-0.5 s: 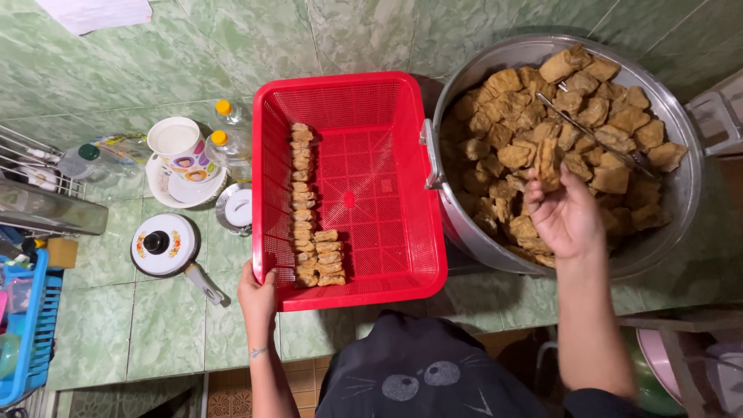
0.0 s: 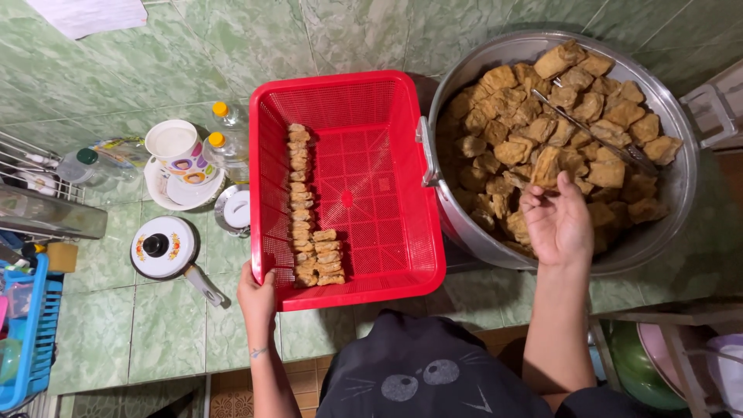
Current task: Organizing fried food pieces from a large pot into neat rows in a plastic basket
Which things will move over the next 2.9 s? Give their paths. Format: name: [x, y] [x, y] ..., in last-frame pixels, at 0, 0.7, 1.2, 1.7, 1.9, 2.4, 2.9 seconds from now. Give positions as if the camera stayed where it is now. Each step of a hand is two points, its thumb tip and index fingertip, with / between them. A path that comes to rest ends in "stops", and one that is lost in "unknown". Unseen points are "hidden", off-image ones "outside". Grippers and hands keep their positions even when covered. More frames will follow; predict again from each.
golden fried tofu piece: [546, 167] [556, 175] [556, 179] [556, 181] [556, 182] [555, 177] [516, 184]
right hand: [564, 174]/[561, 177] [539, 186]/[571, 173] [545, 183]/[570, 172] [551, 188]/[593, 170] [551, 185]/[588, 171] [561, 192]/[579, 161] [534, 189]/[538, 150]

